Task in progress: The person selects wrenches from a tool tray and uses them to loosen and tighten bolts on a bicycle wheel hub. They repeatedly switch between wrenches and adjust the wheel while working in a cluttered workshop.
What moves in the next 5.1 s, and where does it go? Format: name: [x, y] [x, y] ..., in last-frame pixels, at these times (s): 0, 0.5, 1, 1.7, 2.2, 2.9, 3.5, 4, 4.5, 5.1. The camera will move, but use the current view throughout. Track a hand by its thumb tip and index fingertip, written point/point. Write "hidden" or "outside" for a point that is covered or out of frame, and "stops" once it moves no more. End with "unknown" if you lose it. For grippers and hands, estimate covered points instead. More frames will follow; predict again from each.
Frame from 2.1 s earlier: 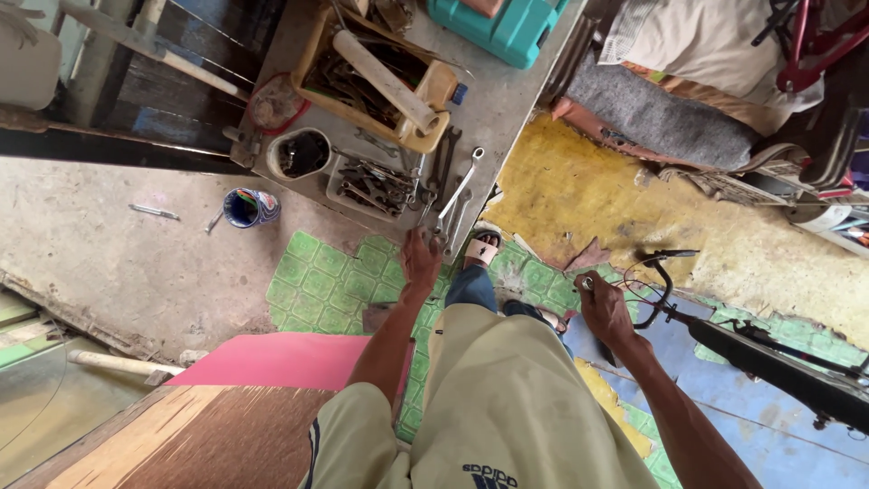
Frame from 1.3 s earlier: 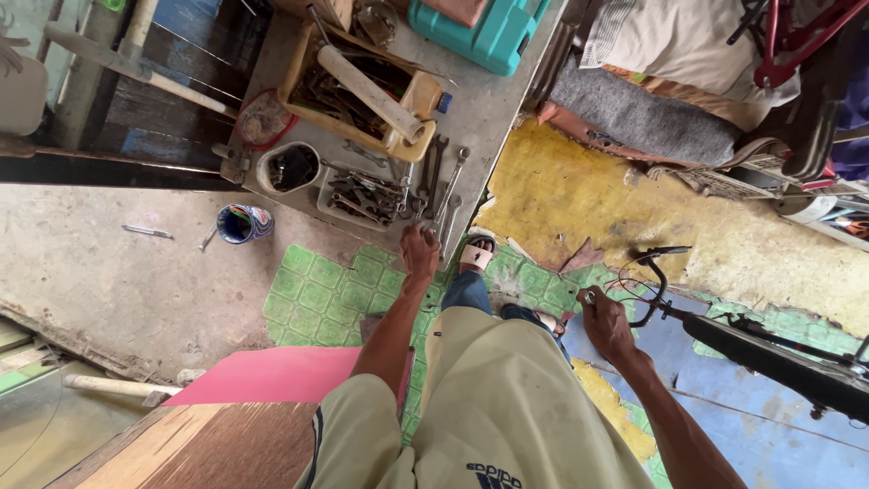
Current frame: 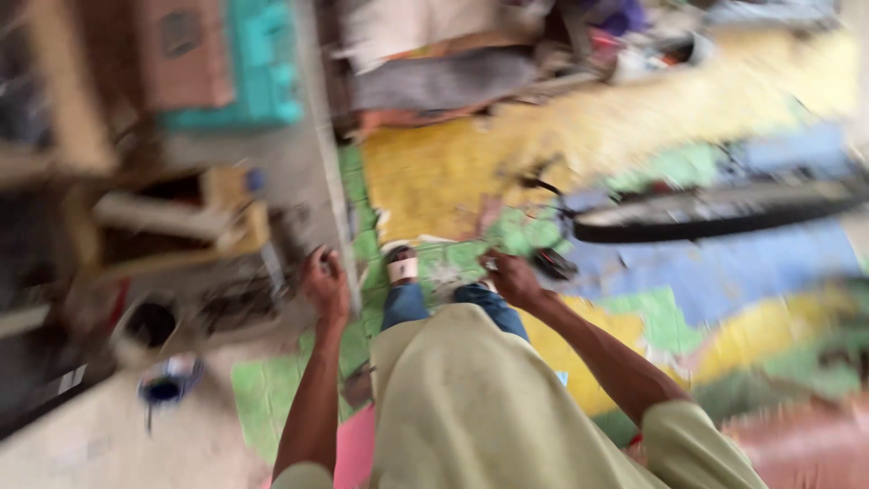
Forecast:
silver combination wrench: [492, 264] [556, 280] [644, 304] [460, 236] [394, 224] [382, 243] [394, 237] [409, 236] [421, 239] [429, 238]
left hand: [334, 250]/[326, 246] [429, 217]/[426, 208] [429, 228]/[425, 219] [450, 258]/[442, 244] [386, 252]/[384, 245] [372, 278]/[371, 273] [340, 297]/[341, 290] [253, 309]/[242, 304] [240, 302]/[207, 295] [246, 303]/[235, 308]
right hand: [484, 267]/[482, 260] [553, 278]/[549, 271] [645, 292]/[636, 291] [467, 210]/[454, 237] [387, 221]/[388, 227] [378, 233]/[379, 238] [390, 226]/[391, 232] [406, 223]/[407, 228] [418, 227]/[418, 232] [427, 228]/[428, 233]

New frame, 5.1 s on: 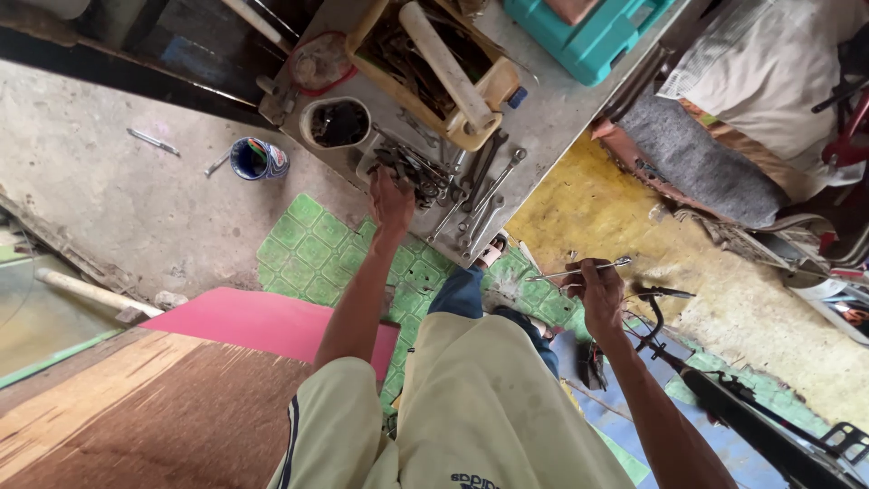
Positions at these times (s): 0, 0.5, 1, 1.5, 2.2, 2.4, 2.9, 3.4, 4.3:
silver combination wrench: [580, 269] [599, 289] [613, 327] [615, 339] [738, 397] [710, 425] [697, 460] [743, 463] outside
black open-end wrench: [475, 164] [475, 164] [475, 164] [457, 167] [805, 380] [834, 471] outside outside outside
bicycle wheel with black tire: [760, 435] [760, 435] [760, 435] [760, 435] [760, 435] [760, 435] [760, 435] [760, 435] outside
left hand: [406, 176]/[396, 172] [469, 187]/[467, 177] [467, 171]/[463, 176] [465, 179]/[454, 182] [695, 347]/[692, 342] [709, 417]/[712, 408] [668, 448]/[670, 436] [706, 466]/[709, 457] outside
right hand: [588, 262]/[582, 264] [605, 281]/[596, 283] [622, 320]/[610, 320] [629, 336]/[614, 335] [733, 391]/[717, 374] [740, 431]/[717, 413] outside/[713, 476] outside [788, 471]/[771, 466]

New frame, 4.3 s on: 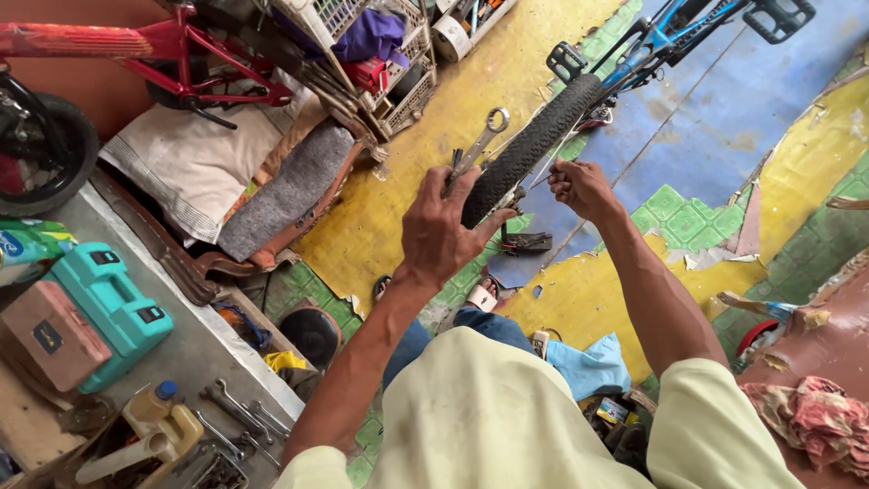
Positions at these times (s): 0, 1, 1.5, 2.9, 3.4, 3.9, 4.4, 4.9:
silver combination wrench: [475, 148] [483, 150] [484, 148] [495, 148] [498, 151] [499, 148] [503, 146] [491, 149]
bicycle wheel with black tire: [527, 152] [531, 152] [531, 150] [544, 149] stops
left hand: [510, 213]/[474, 169] [509, 205]/[482, 167] [509, 203]/[481, 166] [519, 207]/[493, 167] [522, 213]/[496, 173] [523, 211]/[497, 173] [525, 211]/[499, 171] [519, 216]/[491, 170]
right hand: [555, 155]/[551, 168] [535, 162]/[534, 173] [540, 160]/[538, 173] [493, 241]/[494, 234] [502, 233]/[505, 233] [509, 214]/[507, 208] [496, 224]/[503, 215] [490, 221]/[497, 219]

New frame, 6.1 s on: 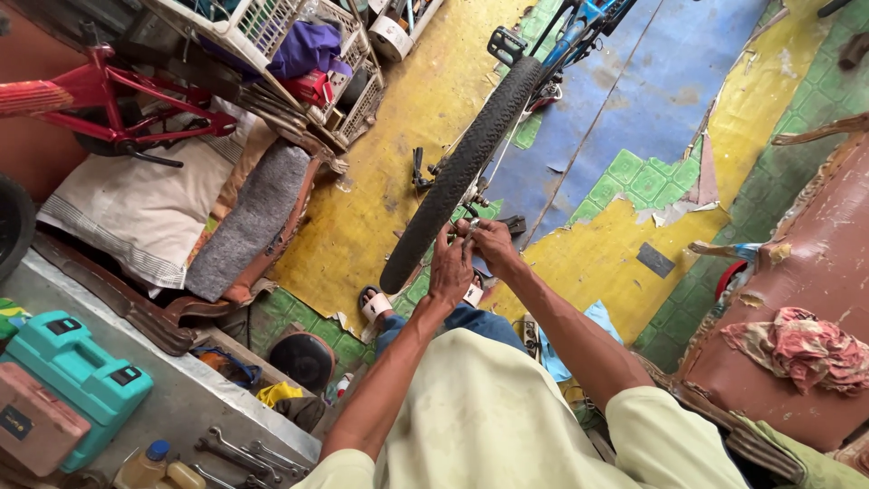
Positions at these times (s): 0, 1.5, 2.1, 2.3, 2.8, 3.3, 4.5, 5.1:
silver combination wrench: [462, 231] [522, 206] [517, 195] [514, 183] [513, 177] [522, 157] [519, 185] [524, 177]
left hand: [470, 241]/[468, 239] [462, 225]/[457, 209] [464, 220]/[459, 205] [464, 220]/[459, 205] [465, 224]/[459, 211] [467, 230]/[461, 217] [467, 223]/[464, 212] [463, 233]/[461, 211]
right hand: [459, 220]/[456, 224] [527, 205]/[523, 204] [511, 191]/[507, 193] [509, 178]/[507, 182] [511, 169]/[509, 173] [523, 135]/[519, 152] [507, 186]/[508, 187] [513, 175]/[513, 180]

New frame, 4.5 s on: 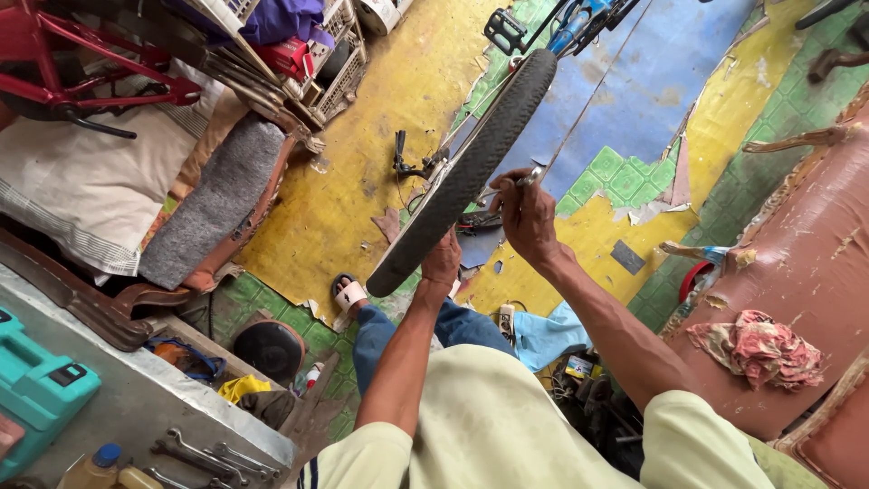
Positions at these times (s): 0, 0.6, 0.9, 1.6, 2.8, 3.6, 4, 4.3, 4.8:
silver combination wrench: [517, 183] [521, 174] [531, 157] [524, 150] [462, 218] [500, 311] [503, 310] stops
black open-end wrench: hidden hidden hidden hidden [331, 302] [339, 291] [346, 290] [348, 288] [351, 280]
left hand: [455, 216]/[452, 204] [449, 226]/[449, 203] [454, 222]/[446, 209] [453, 225]/[450, 213] [340, 301]/[345, 292] [345, 297]/[351, 286] [352, 295]/[358, 285] [353, 293]/[359, 281] [357, 286]/[363, 276]
right hand: [505, 183]/[505, 184] [510, 171]/[509, 176] [522, 151]/[517, 165] [519, 132]/[515, 149] [458, 207]/[454, 218] [496, 313]/[504, 316] [499, 313]/[505, 316] stops

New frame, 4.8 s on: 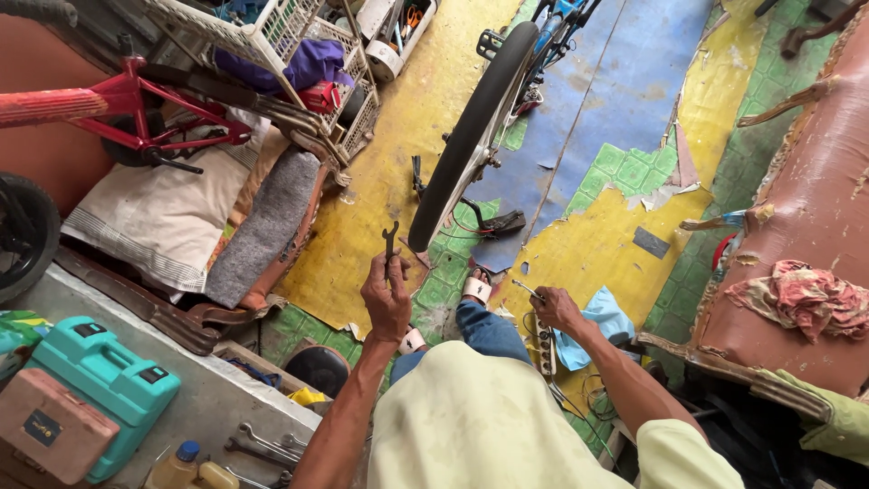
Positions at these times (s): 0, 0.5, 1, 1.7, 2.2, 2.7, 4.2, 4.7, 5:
black open-end wrench: [390, 255] [390, 253] [390, 250] [389, 248] [387, 247] [388, 248] [409, 229] [410, 228] [410, 221]
left hand: [395, 259]/[399, 252] [396, 256]/[398, 248] [396, 254]/[399, 247] [395, 251]/[398, 246] [395, 253]/[398, 246] [395, 254]/[397, 250] [434, 220]/[418, 206] stops

